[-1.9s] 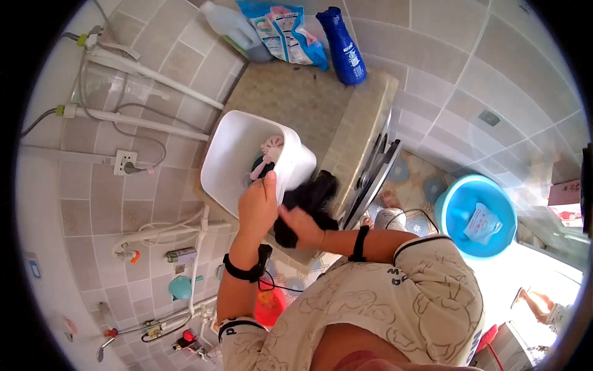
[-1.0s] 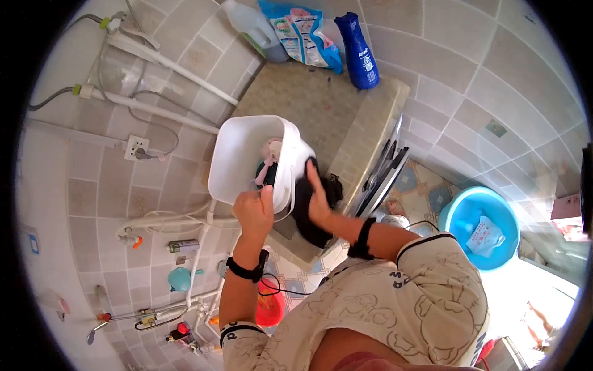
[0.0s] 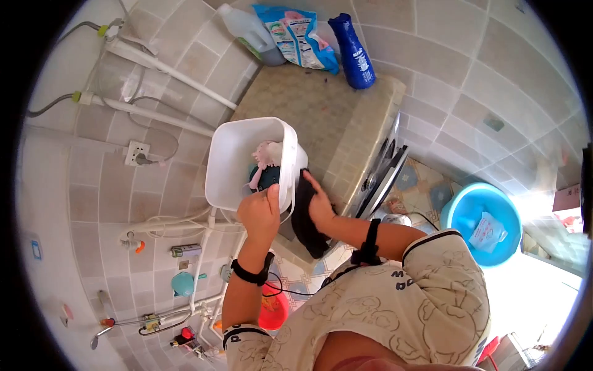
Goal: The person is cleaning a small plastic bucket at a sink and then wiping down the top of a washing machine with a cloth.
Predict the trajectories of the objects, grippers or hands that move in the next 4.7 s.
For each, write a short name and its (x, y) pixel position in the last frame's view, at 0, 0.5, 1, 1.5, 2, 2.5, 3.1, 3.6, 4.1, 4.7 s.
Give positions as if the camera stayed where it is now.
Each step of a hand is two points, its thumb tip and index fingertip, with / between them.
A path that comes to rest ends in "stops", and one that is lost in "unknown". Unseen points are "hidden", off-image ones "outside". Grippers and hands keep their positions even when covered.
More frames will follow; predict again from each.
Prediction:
white plastic bucket: (255, 165) (252, 168) (247, 167) (242, 168) (247, 164) (246, 166) (250, 167) (251, 170) (262, 170) (252, 166)
black cloth: (307, 218) (313, 199) (313, 196) (304, 193) (312, 197) (311, 195) (312, 195) (319, 195) (316, 211) (318, 174)
left hand: (274, 182)/(273, 194) (268, 168)/(275, 183) (257, 165)/(278, 180) (275, 199)/(264, 197) (280, 186)/(270, 189) (282, 184)/(272, 190) (281, 172)/(279, 182) (282, 166)/(281, 178) (282, 151)/(285, 162) (270, 193)/(266, 205)
right hand: (306, 190)/(302, 172) (306, 228)/(285, 199) (310, 225)/(285, 210) (302, 179)/(287, 154) (318, 195)/(297, 182) (312, 189)/(300, 174) (308, 212)/(294, 198) (317, 185)/(315, 160) (312, 241)/(291, 235) (291, 203)/(285, 168)

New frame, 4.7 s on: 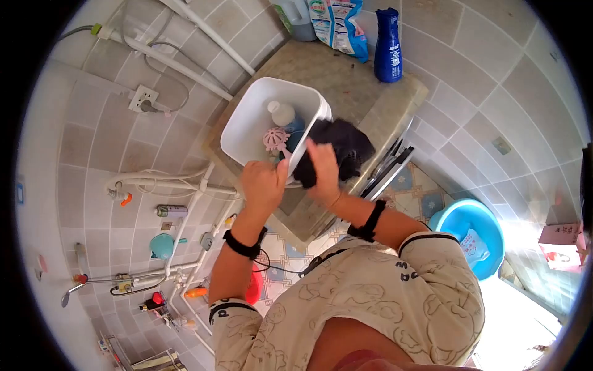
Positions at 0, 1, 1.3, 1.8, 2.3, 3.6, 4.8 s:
black cloth: (338, 150) (322, 175) (319, 174) (335, 175) (362, 134) (418, 184) (512, 213)
small white bottle with blue label: (285, 118) (285, 118) (285, 118) (285, 118) (285, 118) (397, 117) (462, 184)
left hand: (288, 159)/(279, 172) (273, 160)/(266, 159) (275, 156)/(266, 157) (226, 154)/(231, 155) (253, 141)/(249, 122) (412, 55)/(375, 59) (495, 218)/(493, 181)
right hand: (303, 174)/(308, 137) (327, 171)/(314, 149) (308, 183)/(298, 169) (348, 184)/(331, 166) (357, 141)/(355, 116) (442, 126)/(418, 126) (524, 180)/(518, 132)

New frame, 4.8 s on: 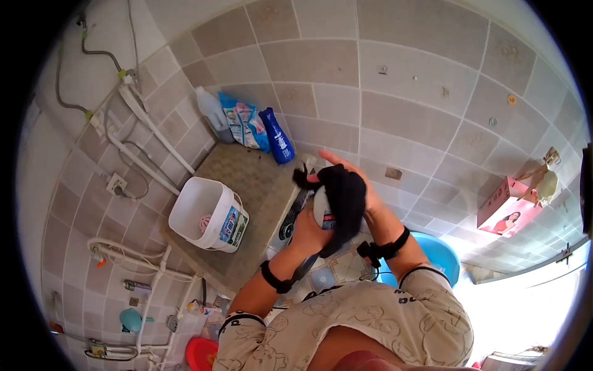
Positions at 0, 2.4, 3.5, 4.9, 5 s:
black cloth: (343, 202) (279, 203) (242, 227) (243, 181) (234, 179)
small white bottle with blue label: (323, 208) (276, 170) (248, 233) (171, 229) (171, 229)
left hand: (338, 214)/(328, 192) (272, 195)/(284, 185) (276, 233)/(239, 217) (176, 233)/(172, 240) (179, 227)/(180, 235)
right hand: (331, 175)/(322, 150) (287, 197)/(301, 164) (268, 199)/(264, 199) (261, 181)/(255, 172) (251, 176)/(248, 170)

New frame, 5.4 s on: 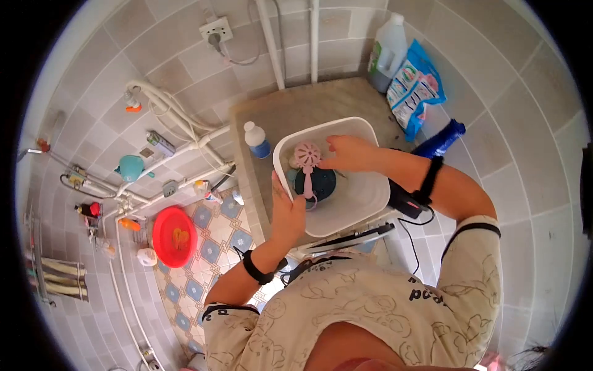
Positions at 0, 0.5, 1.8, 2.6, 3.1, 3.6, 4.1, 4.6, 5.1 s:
white plastic bucket: (334, 178) (329, 194) (335, 195) (331, 189) (288, 183) (231, 203) (254, 195) (267, 180) (267, 180)
pink plastic brush with ring handle: (308, 164) (320, 172) (382, 155) stops
blue bear-shaped holder: (316, 183) (316, 183) (316, 183) (340, 196) (397, 155) (322, 158) (338, 163) (374, 196) (327, 236)
left hand: (299, 194)/(278, 167) (297, 212)/(278, 183) (301, 213)/(281, 186) (299, 208)/(279, 181) (252, 214)/(239, 195) (207, 245)/(189, 233) (215, 221)/(207, 208) (218, 198)/(212, 191) (328, 260)/(323, 232)
right hand: (321, 159)/(328, 146) (314, 178)/(327, 157) (342, 182)/(340, 173) (359, 216)/(368, 193) (403, 163)/(420, 153) (329, 152)/(338, 156) (347, 160)/(351, 165) (390, 199)/(385, 192) (358, 230)/(350, 217)

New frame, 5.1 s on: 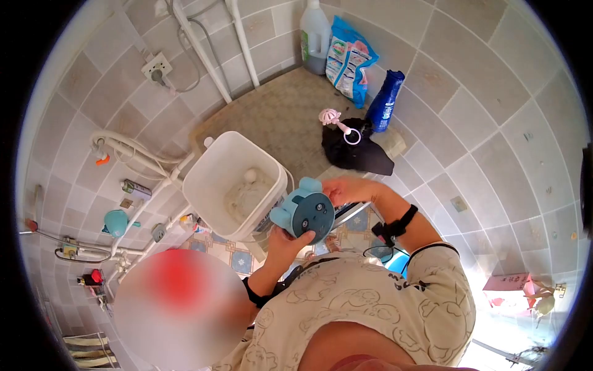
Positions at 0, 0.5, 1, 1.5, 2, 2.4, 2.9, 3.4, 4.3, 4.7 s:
black cloth: (354, 148) (350, 153) (378, 234) (438, 277) (457, 306) (476, 281) (477, 297) (484, 303) (457, 314) (467, 309)
blue bear-shaped holder: (308, 214) (318, 231) (332, 216) (413, 255) (452, 263) (457, 283) (456, 269) (453, 295) (449, 302) (450, 296)
left hand: (313, 233)/(301, 211) (309, 237)/(312, 222) (326, 222)/(331, 212) (410, 297)/(408, 248) (452, 282)/(448, 259) (450, 281)/(458, 267) (454, 285)/(453, 260) (451, 304)/(458, 274) (445, 307)/(454, 292) (450, 293)/(454, 277)
right hand: (332, 197)/(322, 189) (364, 152)/(368, 143) (379, 253)/(387, 234) (438, 257)/(446, 241) (450, 283)/(475, 270) (477, 257)/(476, 248) (468, 285)/(487, 270) (476, 290)/(487, 279) (474, 277)/(474, 268) (448, 300)/(460, 294)

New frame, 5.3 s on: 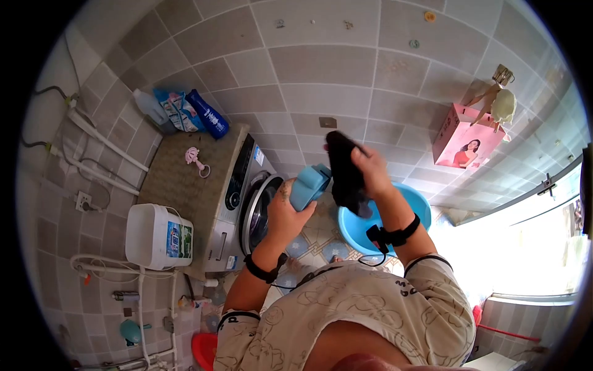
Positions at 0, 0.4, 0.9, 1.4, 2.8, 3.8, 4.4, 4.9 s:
black cloth: (346, 173) (346, 196) (332, 203) (340, 170) (341, 165) (325, 157) (326, 205) (318, 181)
blue bear-shaped holder: (309, 186) (318, 206) (301, 197) (299, 191) (315, 194) (288, 172) stops
left hand: (315, 200)/(302, 178) (318, 220)/(312, 192) (296, 190)/(292, 165) (289, 201)/(283, 169) (301, 197)/(308, 179) (301, 189)/(274, 168) (302, 186)/(273, 167) (298, 184)/(270, 165)
right hand: (343, 152)/(331, 144) (323, 168)/(320, 170) (317, 189)/(319, 171) (329, 148)/(339, 135) (325, 162)/(314, 148) (301, 184)/(296, 170) (307, 165)/(307, 153) (308, 162)/(309, 151)

